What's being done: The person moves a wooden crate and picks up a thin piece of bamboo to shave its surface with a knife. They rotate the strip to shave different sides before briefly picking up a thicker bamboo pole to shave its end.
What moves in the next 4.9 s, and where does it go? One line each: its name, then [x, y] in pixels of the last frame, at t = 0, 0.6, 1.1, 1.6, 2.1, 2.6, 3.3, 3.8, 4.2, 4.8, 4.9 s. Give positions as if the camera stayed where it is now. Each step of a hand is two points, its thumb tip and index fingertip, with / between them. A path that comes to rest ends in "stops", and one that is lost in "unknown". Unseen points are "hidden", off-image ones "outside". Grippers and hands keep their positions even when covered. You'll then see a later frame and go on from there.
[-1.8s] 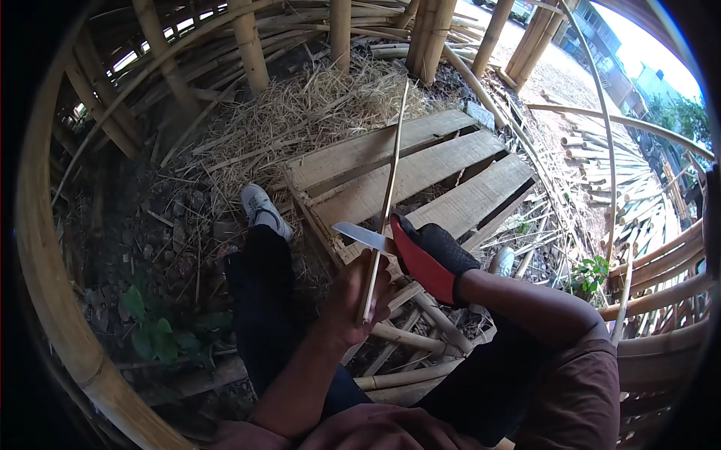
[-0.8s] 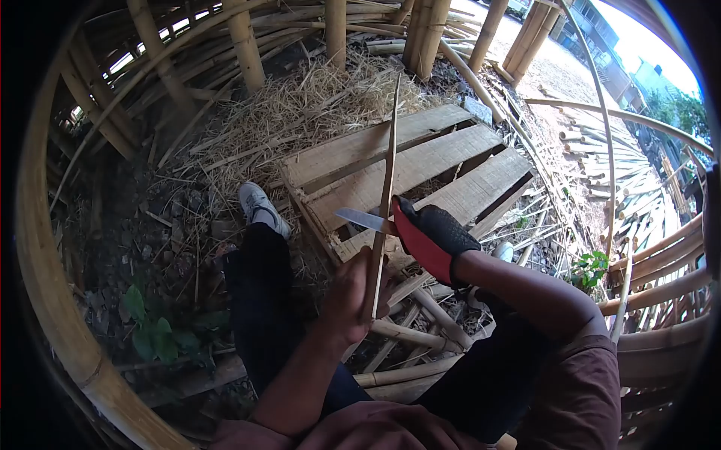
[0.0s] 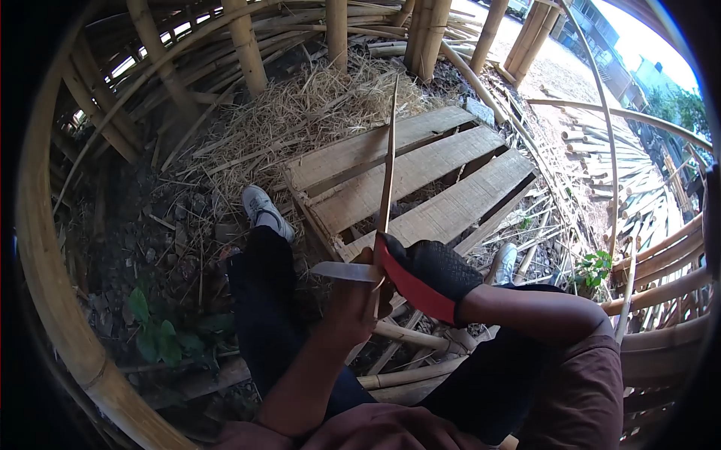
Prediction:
thin bamboo strip: [388, 189] [385, 190] [385, 189] [371, 177] [398, 176] [389, 177] [369, 175] stops
knife with steel blade: [365, 272] [372, 272] [380, 264] [402, 191] [424, 163] [431, 203] [391, 261] [392, 258] [388, 256] [394, 264] [399, 258]
left hand: [370, 254]/[382, 265] [357, 249]/[377, 257] [362, 238]/[376, 253] [352, 251]/[359, 252] [350, 257]/[361, 265] [347, 255]/[357, 265] [337, 247]/[346, 259] stops
right hand: [389, 260]/[389, 239] [394, 266]/[387, 229] [402, 254]/[389, 219] [433, 212]/[410, 190] [444, 184]/[445, 180] [447, 208]/[458, 207] [436, 271]/[408, 260] [435, 273]/[409, 260] [433, 270]/[403, 251] [431, 281]/[399, 264] [436, 276]/[406, 259]

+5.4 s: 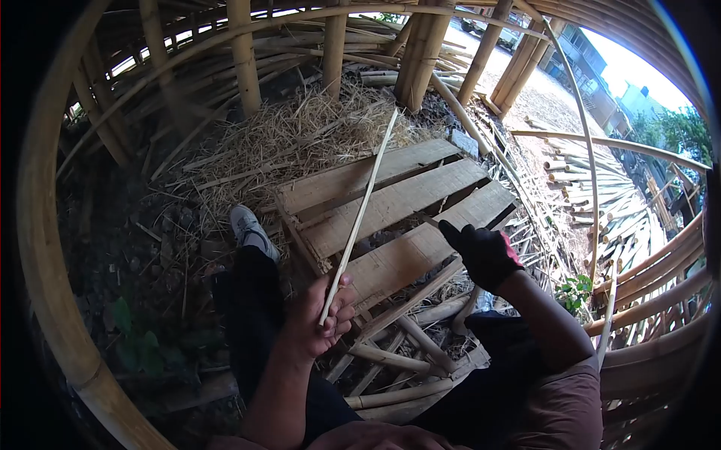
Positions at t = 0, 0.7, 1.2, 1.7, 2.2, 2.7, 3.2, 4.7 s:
thin bamboo strip: [364, 205] [369, 203] [411, 219] [406, 222] [405, 223] [412, 229] [412, 227] [402, 225]
knife with steel blade: [437, 225] [464, 173] [396, 253] [366, 279] [379, 255] [369, 298] [376, 288] [380, 256]
left hand: [338, 275]/[346, 281] [340, 275]/[350, 285] [368, 294]/[378, 299] [367, 299]/[375, 303] [366, 302]/[369, 307] [366, 303]/[378, 318] [364, 297]/[379, 315] [360, 303]/[366, 310]
right hand: [469, 251]/[448, 223] [465, 188]/[468, 178] [408, 267]/[403, 256] [390, 293]/[394, 282] [408, 272]/[401, 263] [395, 313]/[398, 300] [400, 293]/[399, 283] [408, 261]/[406, 253]

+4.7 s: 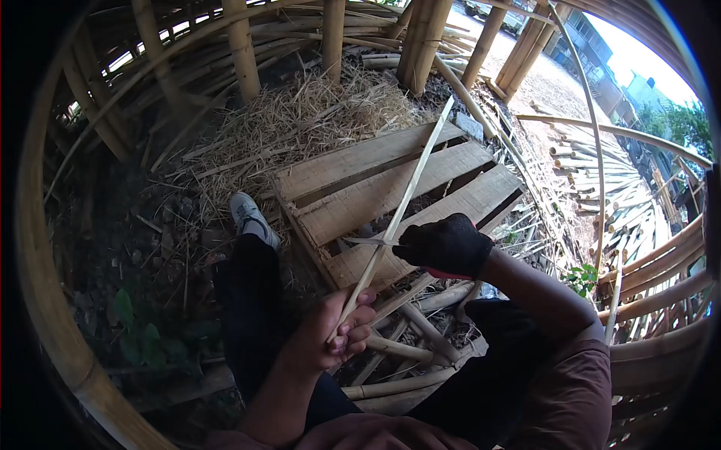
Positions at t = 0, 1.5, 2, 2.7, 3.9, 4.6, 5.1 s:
knife with steel blade: [380, 243] [375, 254] [386, 215] [421, 186] [448, 177] [372, 280] [389, 235]
left hand: [359, 293]/[364, 301] [358, 291]/[361, 296] [361, 286]/[362, 290] [360, 293]/[364, 302] [367, 290]/[369, 298] [369, 294]/[379, 306] [369, 294]/[372, 302]
right hand: [410, 248]/[407, 240] [398, 260]/[399, 250] [402, 231]/[407, 223] [430, 189]/[442, 191] [456, 180]/[458, 172] [395, 292]/[401, 278] [416, 256]/[407, 248]

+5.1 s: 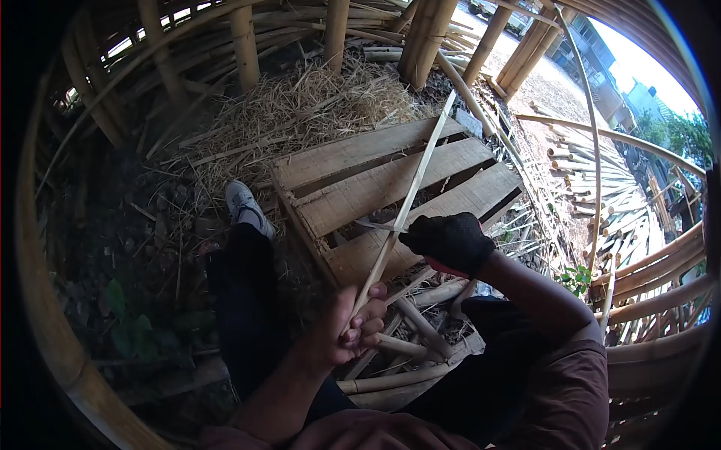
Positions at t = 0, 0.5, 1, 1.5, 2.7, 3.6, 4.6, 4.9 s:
knife with steel blade: [390, 228] [375, 241] [369, 246] [383, 218] [459, 158] [411, 202] [406, 188] [372, 264]
left hand: [370, 288]/[373, 297] [365, 283]/[370, 290] [364, 288]/[365, 289] [362, 280]/[361, 280] [368, 279]/[372, 286] [370, 284]/[376, 290] [369, 284]/[371, 291] [361, 285]/[368, 290]
right hand: [416, 251]/[408, 243] [406, 254]/[393, 247] [398, 261]/[377, 251] [401, 224]/[408, 217] [466, 164]/[470, 163] [430, 213]/[426, 209] [423, 205]/[423, 202] [389, 274]/[398, 261]

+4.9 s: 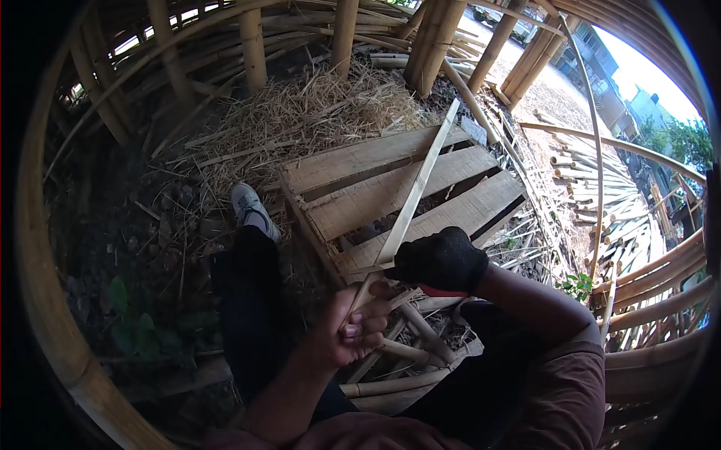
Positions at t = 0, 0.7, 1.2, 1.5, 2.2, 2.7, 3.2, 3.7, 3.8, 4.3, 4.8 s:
thin bamboo strip: [409, 209] [423, 216] [414, 220] [415, 217] [425, 215] [425, 211] [410, 186] [379, 179] [381, 179] [388, 178] [385, 183]
knife with steel blade: [381, 268] [424, 212] [393, 268] [397, 264] [446, 188] [461, 176] [464, 183] [435, 178] [470, 170] [411, 165] [428, 152]
left hand: [370, 288]/[377, 293] [389, 285]/[398, 302] [384, 286]/[395, 301] [384, 288]/[392, 302] [392, 293]/[399, 307] [392, 294]/[397, 307] [375, 278]/[380, 293] [353, 266]/[360, 283] [358, 269]/[362, 287] [360, 268]/[368, 284] [359, 269]/[368, 285]
right hand: [398, 278]/[406, 266] [427, 219]/[436, 243] [409, 242]/[420, 263] [414, 241]/[427, 263] [454, 178]/[462, 200] [467, 166]/[475, 190] [468, 183]/[475, 181] [451, 191]/[445, 180] [475, 181]/[475, 170] [439, 177]/[424, 163] [445, 168]/[436, 154]

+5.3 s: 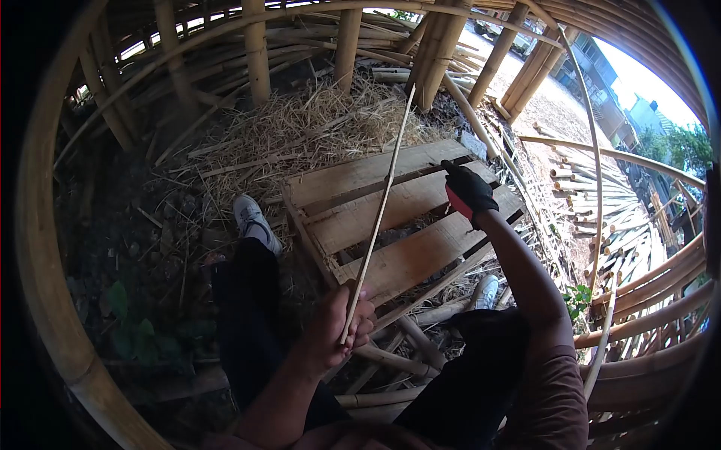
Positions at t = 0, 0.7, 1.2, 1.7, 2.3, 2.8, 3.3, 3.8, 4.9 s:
thin bamboo strip: [383, 202] [386, 205] [408, 214] [423, 227] [418, 226] [417, 226] [417, 223] [415, 222] [424, 220]
knife with steel blade: [442, 165] [428, 167] [417, 189] [407, 229] [401, 235] [397, 233] [404, 222] [405, 219] [402, 234]
left hand: [358, 283]/[363, 298] [359, 286]/[366, 298] [378, 294]/[381, 304] [386, 299]/[390, 314] [381, 298]/[387, 312] [381, 301]/[386, 315] [379, 300]/[385, 310] [379, 299]/[383, 307] [388, 294]/[393, 308]
right hand: [450, 175]/[442, 162] [441, 181]/[437, 171] [433, 198]/[431, 199] [419, 222]/[435, 252] [412, 230]/[428, 260] [408, 229]/[424, 261] [412, 224]/[427, 256] [412, 217]/[429, 248] [413, 233]/[426, 269]

